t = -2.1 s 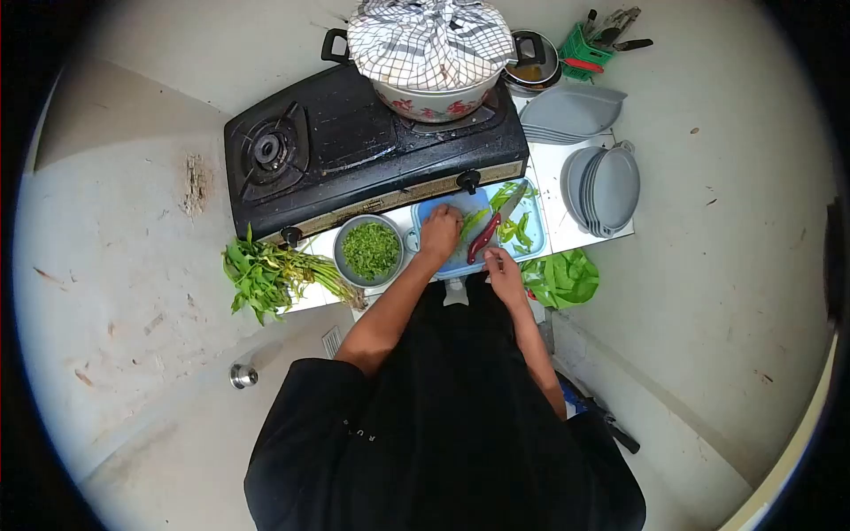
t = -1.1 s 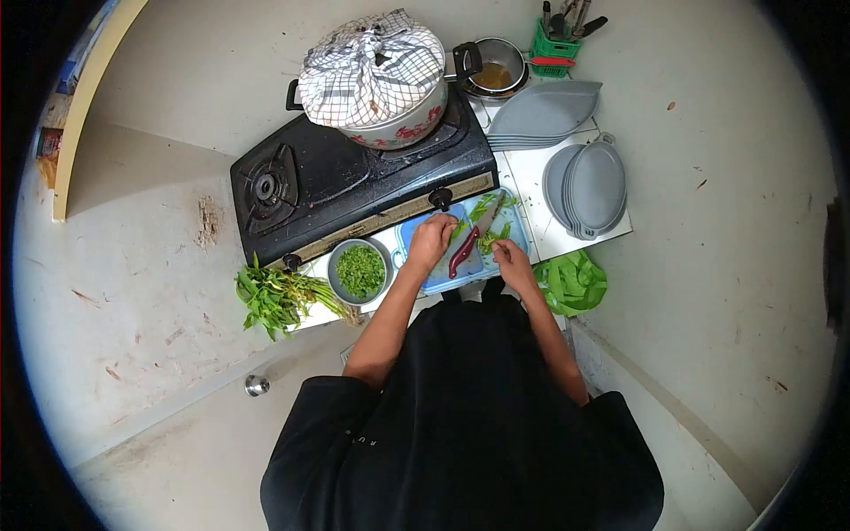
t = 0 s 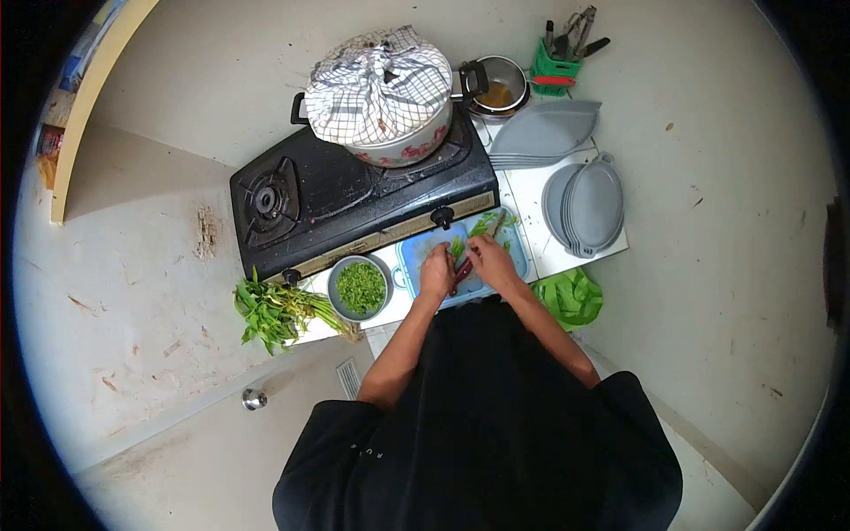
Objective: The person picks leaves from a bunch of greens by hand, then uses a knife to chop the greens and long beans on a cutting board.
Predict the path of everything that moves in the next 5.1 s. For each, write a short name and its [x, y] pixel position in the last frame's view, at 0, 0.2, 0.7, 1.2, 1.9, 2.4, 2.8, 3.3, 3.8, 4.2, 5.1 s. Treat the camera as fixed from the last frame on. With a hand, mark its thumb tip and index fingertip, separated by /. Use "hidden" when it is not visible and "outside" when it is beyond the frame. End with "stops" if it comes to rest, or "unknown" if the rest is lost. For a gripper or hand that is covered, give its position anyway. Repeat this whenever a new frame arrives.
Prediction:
knife with red handle: [483, 242] [483, 242] [483, 242] [483, 242] [483, 242] [477, 251] [481, 256] [478, 267] [491, 271] [457, 276] [456, 265]
small bunch of green leaves: [457, 248] [451, 248] [450, 251] [450, 256] [439, 259] stops
left hand: [451, 258]/[450, 250] [444, 257]/[446, 247] [443, 261]/[445, 252] [444, 254]/[443, 249] [439, 250]/[437, 248] [436, 256]/[436, 248] [437, 261]/[437, 253] [435, 263]/[438, 255] [435, 258]/[436, 251] [438, 261]/[437, 254] [436, 265]/[438, 253]
right hand: [467, 255]/[470, 244] [460, 258]/[452, 239] [456, 252]/[455, 247] [452, 249]/[452, 245] [445, 262]/[436, 248] [449, 263]/[481, 255] [463, 268]/[476, 264] [486, 291]/[490, 280] [500, 294]/[502, 283] [470, 294]/[474, 285] [466, 285]/[469, 273]

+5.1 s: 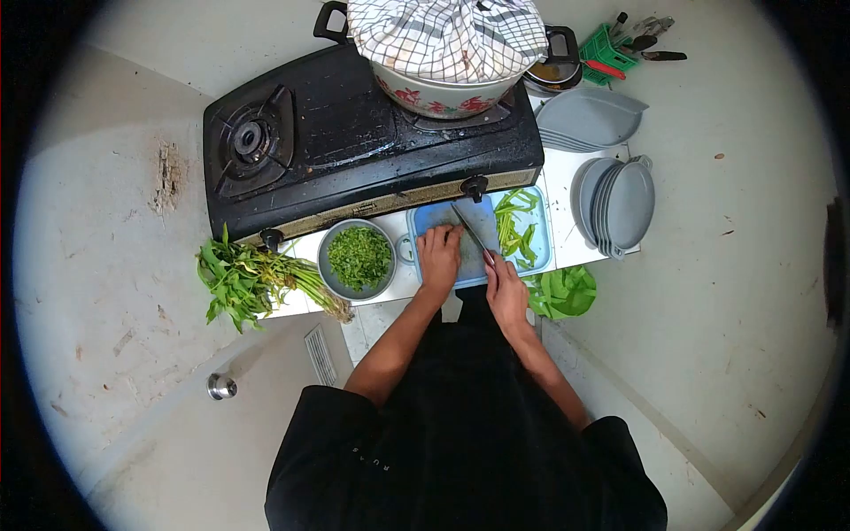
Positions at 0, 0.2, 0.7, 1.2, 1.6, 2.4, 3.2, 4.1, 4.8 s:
knife with red handle: [482, 246] [483, 252] [480, 249] [483, 258] [478, 249] [475, 250] [476, 255] [475, 256] [474, 262]

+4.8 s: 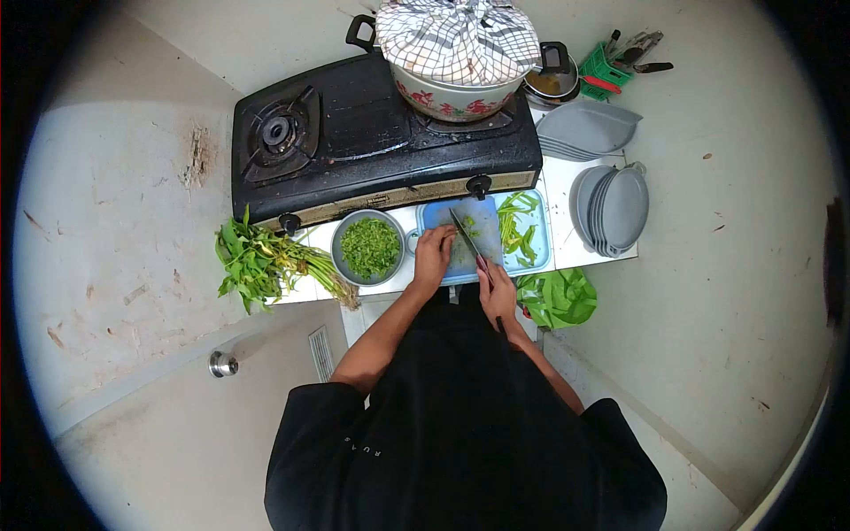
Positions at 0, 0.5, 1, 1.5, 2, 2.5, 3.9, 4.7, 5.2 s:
left hand: [451, 238]/[452, 229] [450, 240]/[450, 227] [449, 242]/[450, 232] [449, 245]/[450, 234] [448, 245]/[447, 232] [445, 244]/[444, 230] [439, 246]/[440, 236] [441, 247]/[441, 238] [461, 224]/[466, 211]

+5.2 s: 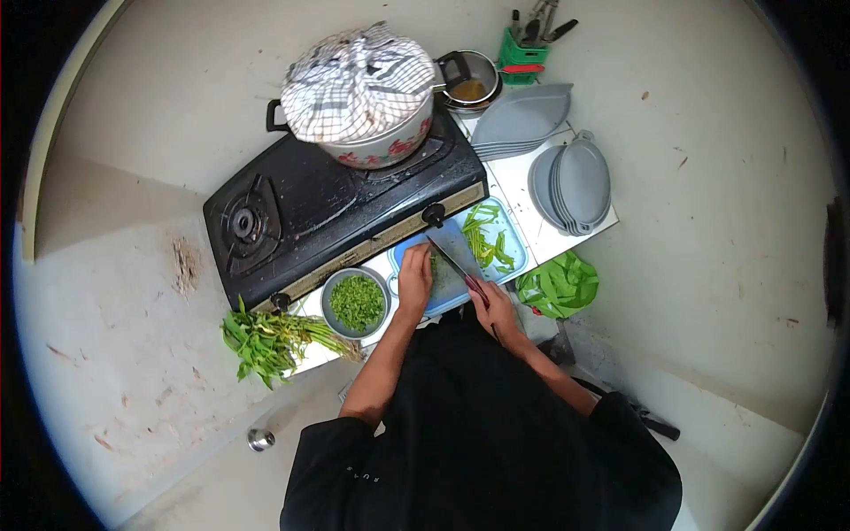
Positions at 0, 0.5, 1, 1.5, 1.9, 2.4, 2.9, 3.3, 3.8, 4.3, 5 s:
knife with red handle: [464, 273] [489, 269] [531, 257] [533, 250] [529, 252] [514, 251] [491, 254] [487, 245] stops
small bunch of green leaves: hidden hidden [493, 252] [501, 249] [499, 247] [477, 229] [445, 252] [448, 268] [441, 254] [446, 267] [444, 271]
left hand: [427, 256]/[427, 243] [469, 252]/[470, 246] [502, 247]/[502, 244] [495, 247]/[505, 241] [499, 247]/[501, 246] [474, 222]/[474, 218] [443, 244]/[444, 245] [448, 267]/[448, 268] [438, 247]/[438, 245] [441, 264]/[442, 260] [443, 271]/[438, 262]
right hand: [474, 292]/[475, 281] [497, 286]/[500, 277] [533, 278]/[538, 269] [537, 271]/[542, 263] [535, 272]/[539, 265] [520, 271]/[521, 267] [485, 270]/[495, 268] [481, 265]/[496, 255] [475, 263]/[487, 250] [447, 264]/[447, 258] [451, 267]/[448, 264]

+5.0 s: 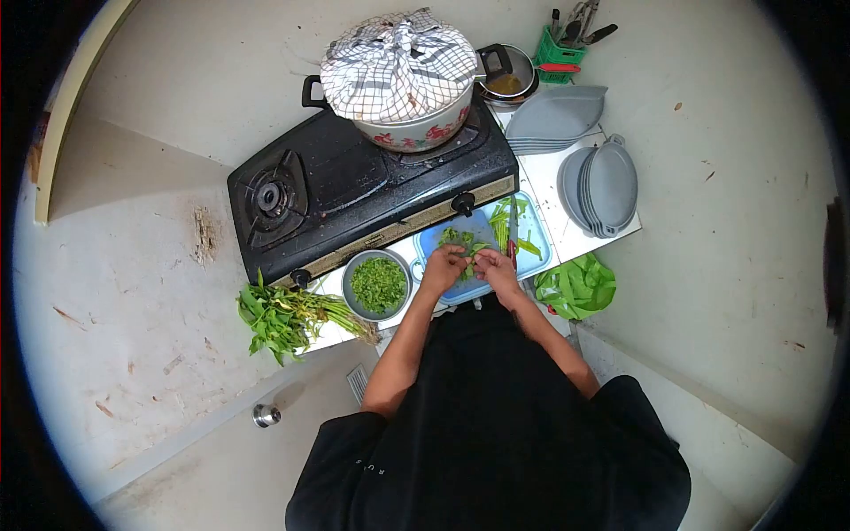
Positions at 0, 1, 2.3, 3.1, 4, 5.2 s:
knife with red handle: [513, 236] [513, 236] [513, 236] [519, 250] [489, 272] [480, 267]
right hand: [475, 257]/[473, 255] [477, 255]/[479, 245] [492, 261]/[497, 245] [521, 270]/[523, 258] [498, 286]/[498, 278] [486, 283]/[491, 270]

